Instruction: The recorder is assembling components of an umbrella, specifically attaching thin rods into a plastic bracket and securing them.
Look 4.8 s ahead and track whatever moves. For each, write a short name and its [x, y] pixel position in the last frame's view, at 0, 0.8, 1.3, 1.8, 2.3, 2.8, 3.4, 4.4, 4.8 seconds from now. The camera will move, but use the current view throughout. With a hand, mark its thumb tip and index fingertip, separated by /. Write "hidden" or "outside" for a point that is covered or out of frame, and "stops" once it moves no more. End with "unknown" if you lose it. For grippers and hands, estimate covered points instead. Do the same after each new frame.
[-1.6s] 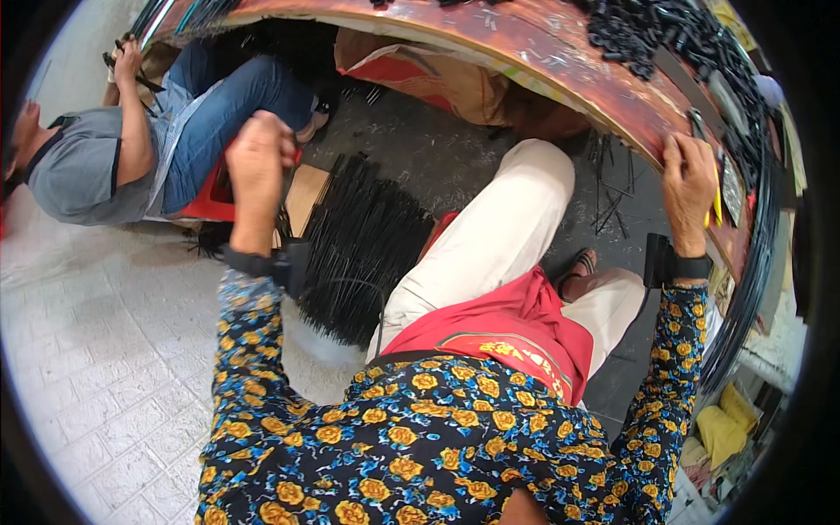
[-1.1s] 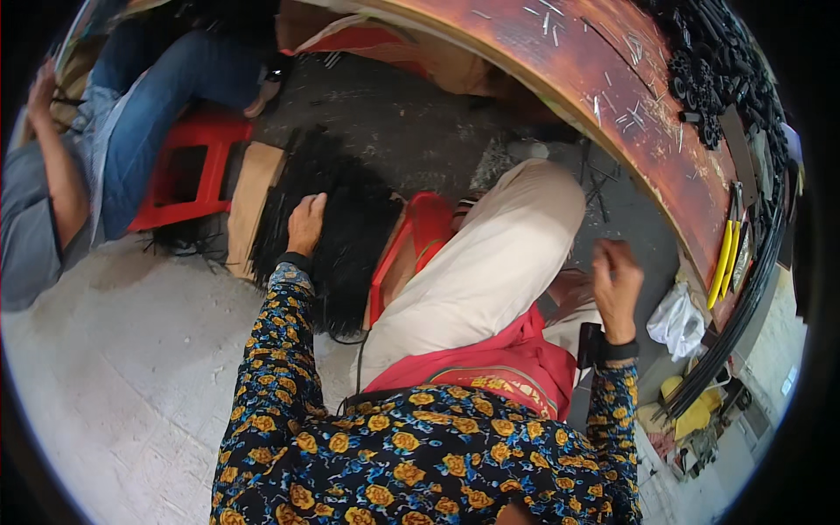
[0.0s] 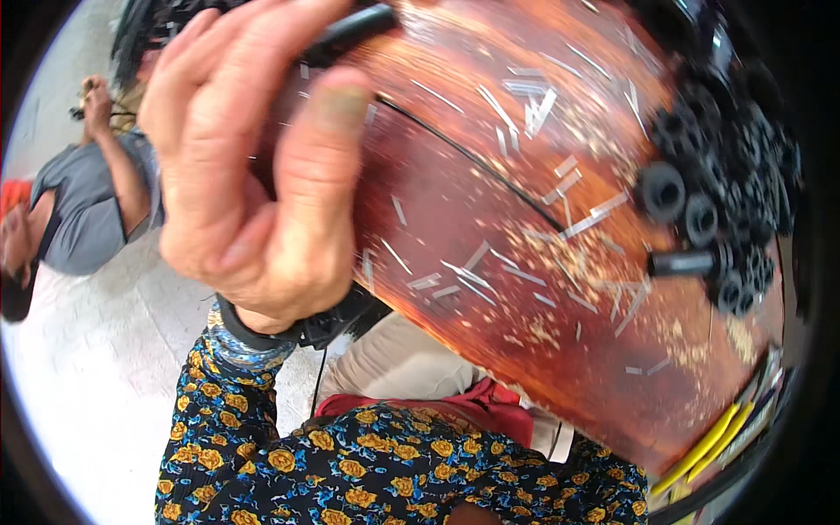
light blue thermos body: hidden hidden [571, 348] outside [426, 465] [395, 498] [401, 509] [407, 453] [394, 490]
light blue thermos cup lid: hidden hidden [587, 375] outside outside outside outside outside outside
left hand: [319, 81]/outside [419, 114]/[384, 28] [296, 367]/[223, 370] [407, 521]/outside [446, 478]/[414, 465] [377, 507]/[415, 498] [368, 506]/[430, 504] [388, 478]/[457, 445] [371, 496]/[433, 489]
right hand: [578, 304]/[580, 296] [531, 271]/[534, 262] [578, 387]/[598, 357] outside outside outside unknown

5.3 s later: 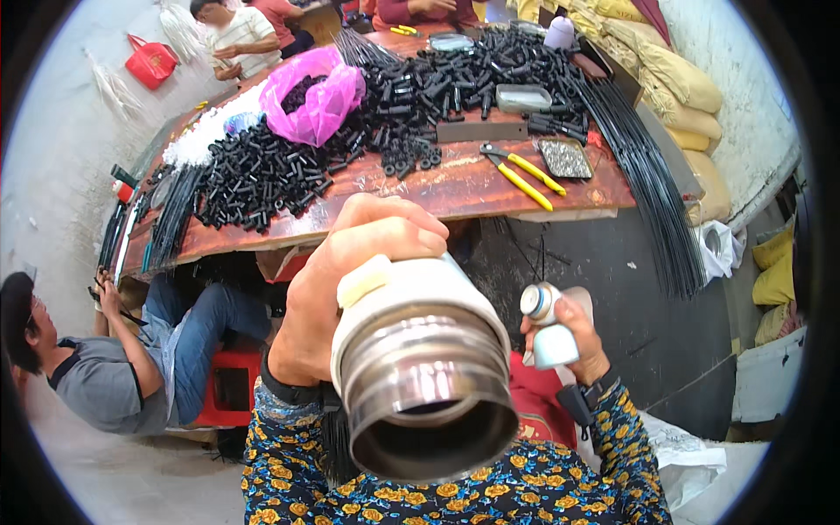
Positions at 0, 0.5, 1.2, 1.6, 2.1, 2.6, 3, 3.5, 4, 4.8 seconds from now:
light blue thermos body: [420, 354] [556, 426] hidden hidden hidden hidden hidden hidden hidden hidden
left hand: [447, 341]/[427, 237] [583, 384]/[657, 327] unknown
right hand: [563, 299]/[533, 301] [554, 325]/[533, 334] [551, 321]/[530, 329] [547, 320]/[527, 327] [547, 323]/[526, 331] [547, 323]/[527, 332] [546, 323]/[526, 330] [543, 322]/[523, 329] [541, 320]/[522, 327] [549, 313]/[527, 326]

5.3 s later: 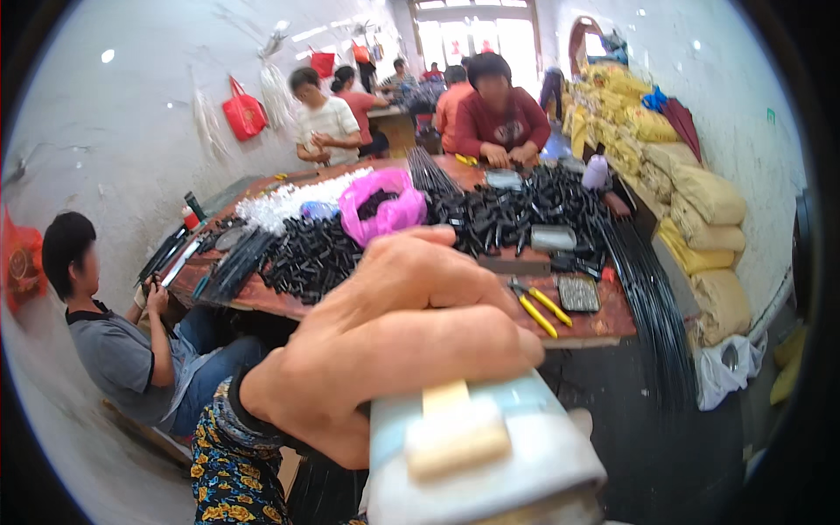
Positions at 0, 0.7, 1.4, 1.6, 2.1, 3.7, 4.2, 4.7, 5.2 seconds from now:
light blue thermos body: [475, 440] [474, 405] [481, 410] [486, 412] [492, 411] hidden hidden hidden hidden
light blue thermos cup lid: hidden [564, 405] [553, 402] [552, 381] [517, 388] hidden hidden hidden hidden
left hand: [491, 417]/[507, 352] [483, 439]/[487, 375] [489, 437]/[489, 380] [490, 439]/[490, 382] [502, 437]/[497, 380] [493, 433]/[491, 420] [417, 380]/[418, 371] [401, 363]/[400, 355] [431, 379]/[431, 374]
right hand: [548, 432]/[527, 438] [529, 413]/[529, 359] [530, 394]/[529, 347] [568, 350]/[567, 322] [520, 374]/[524, 347] unknown

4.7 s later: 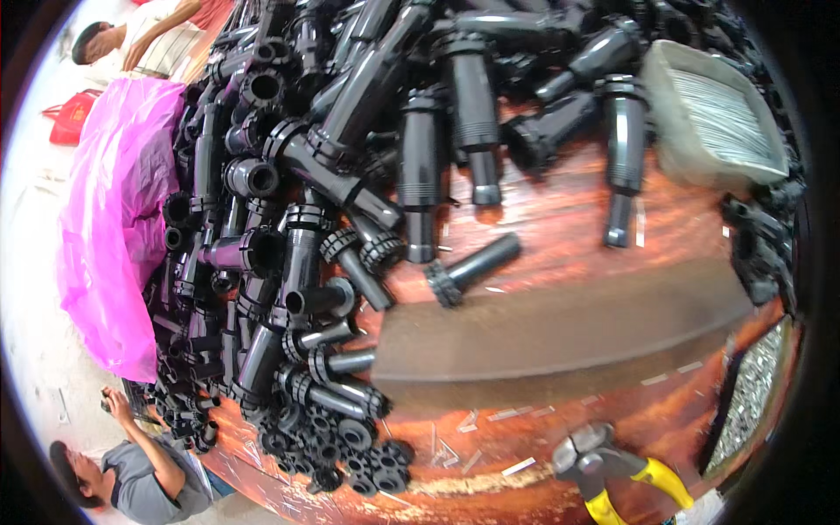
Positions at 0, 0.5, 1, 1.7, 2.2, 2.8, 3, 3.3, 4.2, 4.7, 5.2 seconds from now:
yellow-handled pliers: [614, 483] [614, 483] [614, 483] [614, 483] [614, 483] [614, 483] [614, 483] [642, 449] hidden hidden hidden
left hand: [371, 368]/[366, 347] [422, 420]/[420, 401] [376, 433]/[376, 413] [408, 489]/[412, 475] [407, 481]/[414, 466] outside [657, 475]/[678, 433] [649, 464]/[663, 432] outside unknown

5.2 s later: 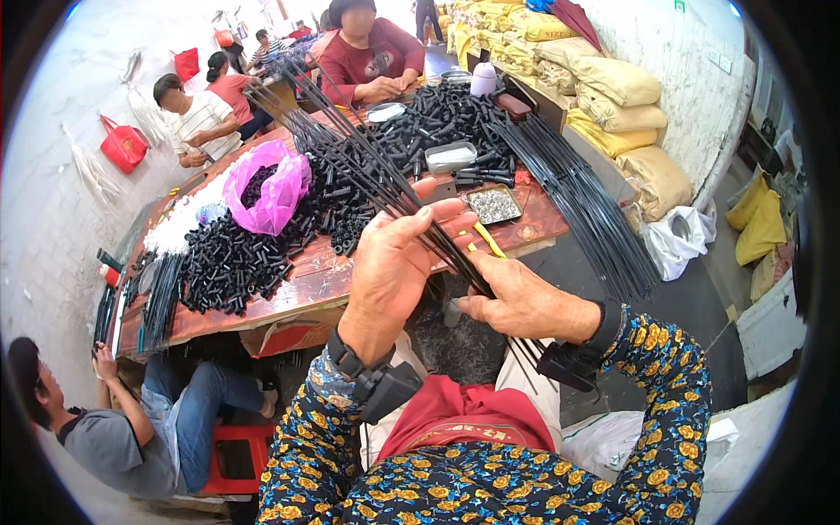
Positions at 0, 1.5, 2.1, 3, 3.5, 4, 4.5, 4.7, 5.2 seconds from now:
bunch of thin black umbrella ribs: [420, 220] [408, 215] [412, 212] [395, 246] [396, 166] [392, 260] [409, 263] [401, 250] [418, 221]
left hand: [426, 207]/[432, 183] [417, 209]/[413, 170] [416, 192]/[420, 167] [394, 214]/[413, 198] [396, 130]/[412, 127] [428, 281]/[433, 265] [389, 254]/[377, 220] [398, 195]/[387, 164] [399, 172]/[413, 171]
right hand: [462, 299]/[460, 266] [552, 120]/[535, 137] [443, 239]/[453, 257] [422, 341]/[414, 349] [407, 231]/[403, 232] [432, 327]/[428, 324] [432, 325]/[436, 323] [433, 328]/[436, 325] [468, 334]/[472, 321]

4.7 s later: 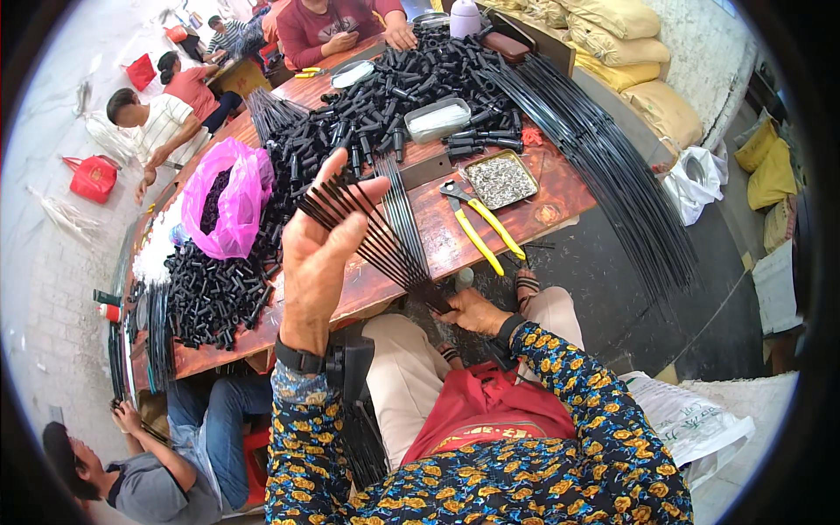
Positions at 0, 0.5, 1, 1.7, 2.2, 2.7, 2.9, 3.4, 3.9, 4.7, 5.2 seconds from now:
bunch of thin black umbrella ribs: [387, 252] [395, 248] [379, 230] [373, 224] [376, 233] [375, 232] [379, 236] [386, 253] [380, 255] [387, 258] [392, 257]
thin metal wire pin: hidden hidden hidden hidden hidden hidden [426, 109] [365, 162] [353, 165] [373, 162] [377, 158]
left hand: [362, 215]/[343, 162] [356, 184]/[377, 174] [357, 207]/[373, 195] [358, 185]/[375, 178] [358, 181]/[380, 173] [360, 173]/[380, 165] [364, 168]/[385, 161] [361, 173]/[382, 165] [355, 177]/[376, 169] [380, 182]/[396, 164] [393, 187]/[399, 170]
right hand: [439, 319]/[442, 313] [478, 336]/[481, 317] [453, 106]/[451, 99] [449, 99]/[449, 102] [443, 107]/[444, 106] [448, 96]/[448, 98] [439, 104]/[436, 107] [404, 159]/[380, 154] [404, 162]/[370, 159] [414, 149]/[388, 152] [422, 137]/[389, 144]

